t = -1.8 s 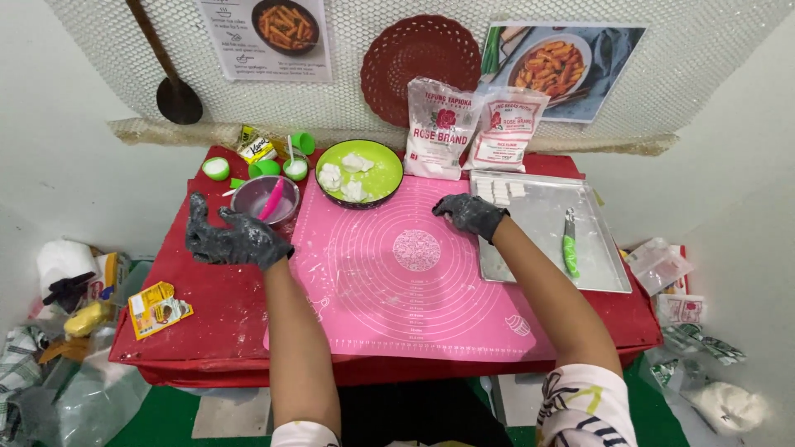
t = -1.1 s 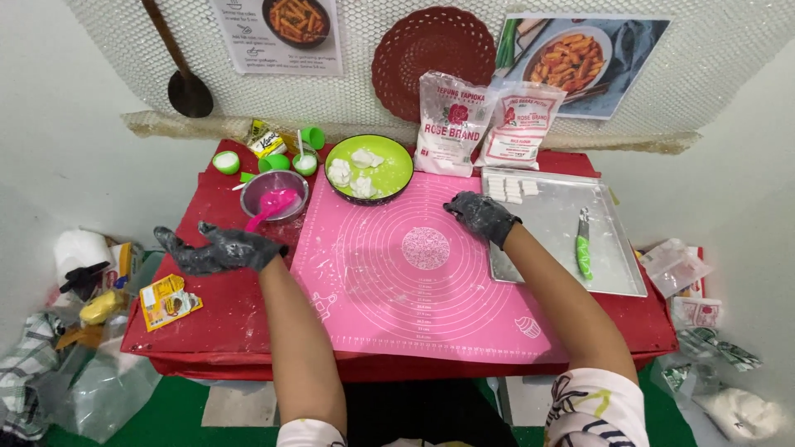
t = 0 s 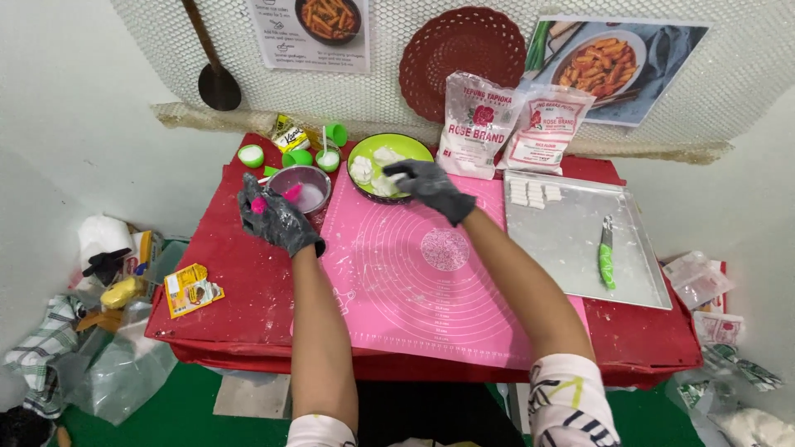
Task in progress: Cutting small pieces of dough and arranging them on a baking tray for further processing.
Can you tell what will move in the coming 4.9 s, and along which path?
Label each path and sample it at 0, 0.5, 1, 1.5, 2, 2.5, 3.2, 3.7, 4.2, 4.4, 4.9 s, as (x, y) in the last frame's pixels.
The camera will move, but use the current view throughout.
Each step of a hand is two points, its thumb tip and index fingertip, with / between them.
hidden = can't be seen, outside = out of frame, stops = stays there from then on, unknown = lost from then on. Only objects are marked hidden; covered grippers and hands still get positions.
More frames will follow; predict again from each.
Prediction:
pink plastic scoop: (281, 197) (275, 192) (265, 200) (269, 197) (298, 197) (301, 203) stops
white dough piece: hidden hidden hidden hidden (369, 136) (505, 165) hidden hidden hidden (441, 210) (420, 226)
left hand: (262, 173)/(245, 185) (247, 189)/(231, 184) (244, 202)/(228, 192) (259, 188)/(244, 179) (277, 180)/(265, 170) (270, 191)/(234, 203) (277, 210)/(264, 207) (439, 199)/(441, 180) (435, 205)/(447, 190) (422, 203)/(435, 193) (414, 206)/(418, 196)
right hand: (397, 186)/(384, 172) (304, 185)/(302, 180) (309, 175)/(305, 173) (306, 179)/(301, 174) (372, 127)/(370, 123) (510, 138)/(503, 145) (480, 185)/(469, 173) (488, 190)/(484, 206) (464, 194)/(461, 199) (447, 198)/(447, 180) (516, 181)/(469, 187)

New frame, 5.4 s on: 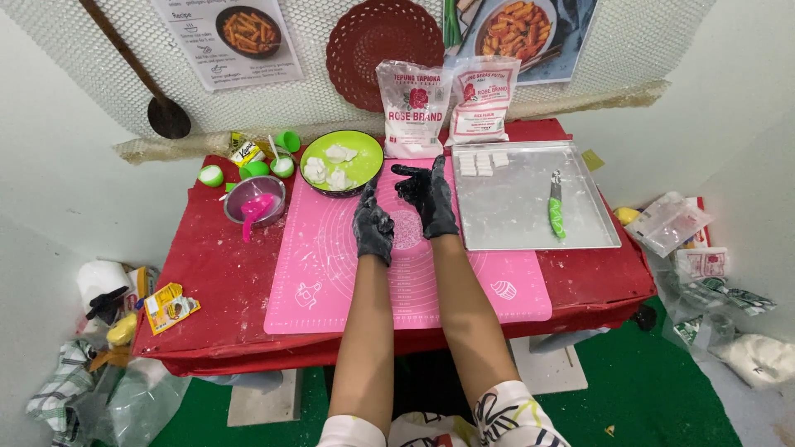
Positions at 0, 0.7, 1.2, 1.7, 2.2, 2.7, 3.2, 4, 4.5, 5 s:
white dough piece: hidden hidden (371, 220) (375, 215) hidden hidden hidden hidden (399, 223) hidden
left hand: (373, 199)/(371, 187) (373, 199)/(373, 191) (342, 205)/(378, 192) (341, 201)/(375, 189) (341, 199)/(371, 182) (337, 201)/(360, 183) (335, 202)/(358, 182) (320, 192)/(342, 174) (328, 201)/(348, 191) (329, 202)/(353, 191)
right hand: (438, 157)/(396, 166) (433, 159)/(399, 170) (433, 158)/(396, 172) (419, 160)/(400, 176) (380, 176)/(383, 176) (430, 167)/(423, 190) (440, 164)/(424, 188) (381, 183)/(389, 201) (386, 194)/(388, 205) (410, 244)/(401, 235)

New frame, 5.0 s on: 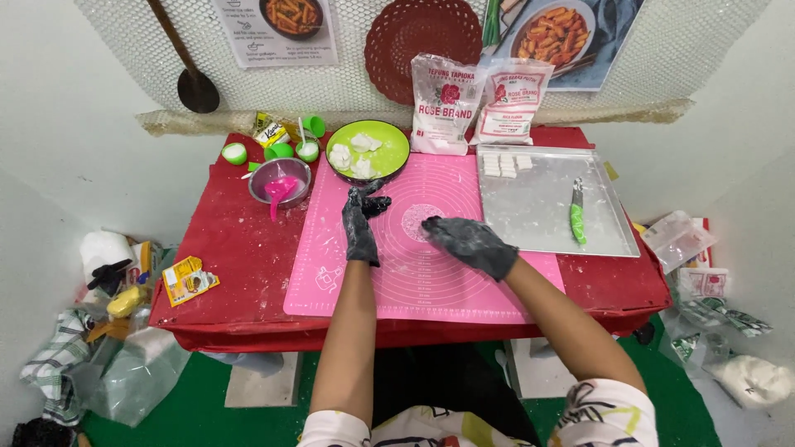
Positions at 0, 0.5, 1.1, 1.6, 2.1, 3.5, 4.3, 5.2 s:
right hand: (431, 238)/(421, 229) (405, 225)/(406, 187) (394, 176)/(409, 148) (402, 243)/(407, 212) (403, 242)/(408, 210) (407, 267)/(416, 229) (398, 180)/(416, 155) (405, 263)/(403, 226)

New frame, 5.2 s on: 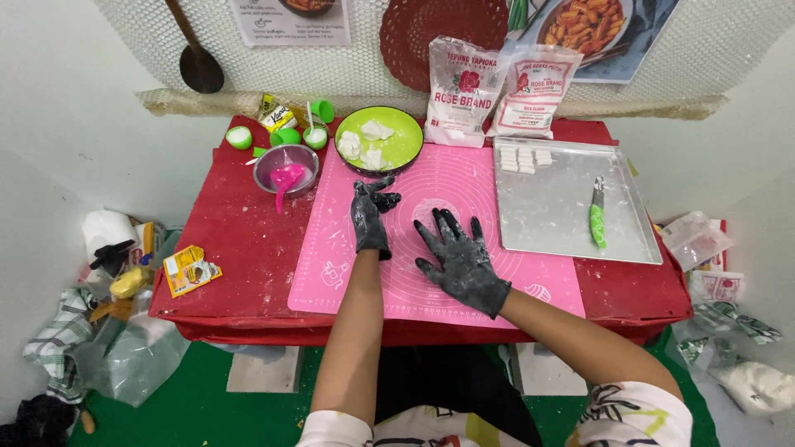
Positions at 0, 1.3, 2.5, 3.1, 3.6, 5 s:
green-handled knife: (596, 215) (596, 215) (594, 208) (518, 228) (466, 264) (461, 263)
right hand: (416, 261)/(415, 223) (407, 231)/(411, 194) (586, 220)/(607, 215) (516, 256)/(527, 246) (461, 293)/(469, 260) (457, 294)/(460, 261)

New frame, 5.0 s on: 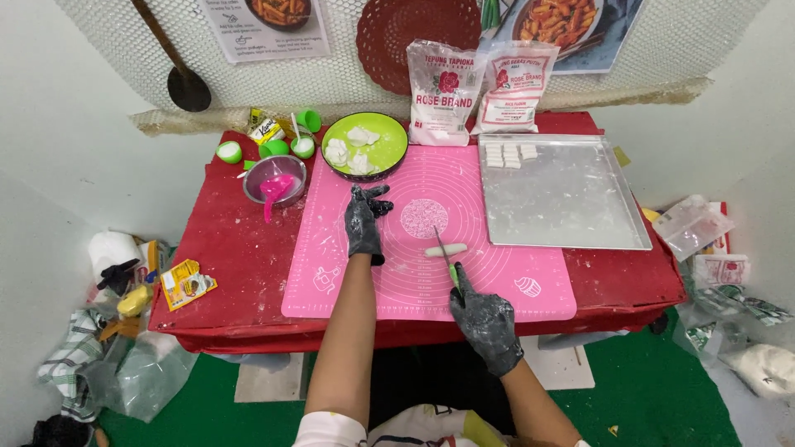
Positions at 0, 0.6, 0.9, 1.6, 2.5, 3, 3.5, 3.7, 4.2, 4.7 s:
green-handled knife: (450, 264) (476, 237) (519, 206) (508, 212) (505, 219) stops
white dough piece: (443, 250) (434, 252) (421, 235) (405, 208) (401, 210) (407, 226) hidden hidden hidden (413, 238)
left hand: (356, 190)/(387, 186) (441, 260)/(436, 227) (438, 248)/(434, 234) (415, 212)/(408, 198) (323, 192)/(348, 181) (323, 194)/(346, 181) (319, 196)/(344, 181) (318, 196)/(344, 182) (322, 196)/(346, 181) (325, 195)/(348, 182)
right hand: (447, 295)/(449, 263) (475, 270)/(481, 246) (508, 236)/(521, 218) (507, 235)/(516, 213) (413, 216)/(400, 195) (394, 210)/(394, 208) (387, 264)/(391, 225) (372, 245)/(382, 207) (379, 241)/(382, 206) (426, 254)/(415, 224)

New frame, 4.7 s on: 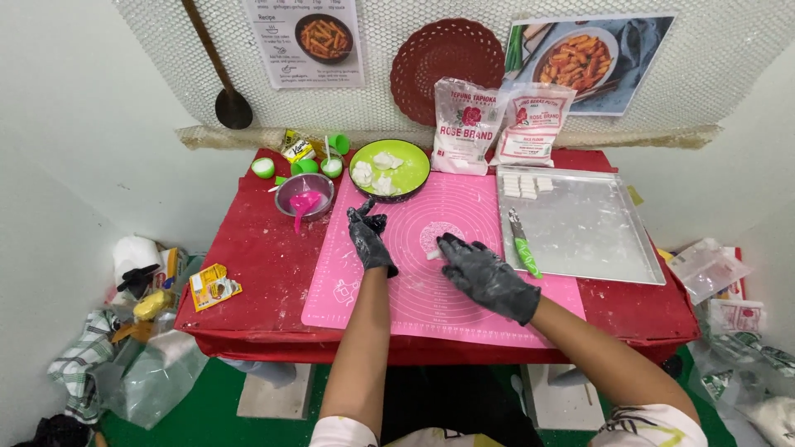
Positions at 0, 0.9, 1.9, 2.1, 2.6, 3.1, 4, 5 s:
right hand: (444, 271)/(435, 242) (405, 273)/(407, 235) (388, 236)/(395, 210) (392, 253)/(400, 219) (425, 301)/(426, 257) (388, 247)/(398, 213) (419, 302)/(422, 256) (408, 289)/(411, 245)

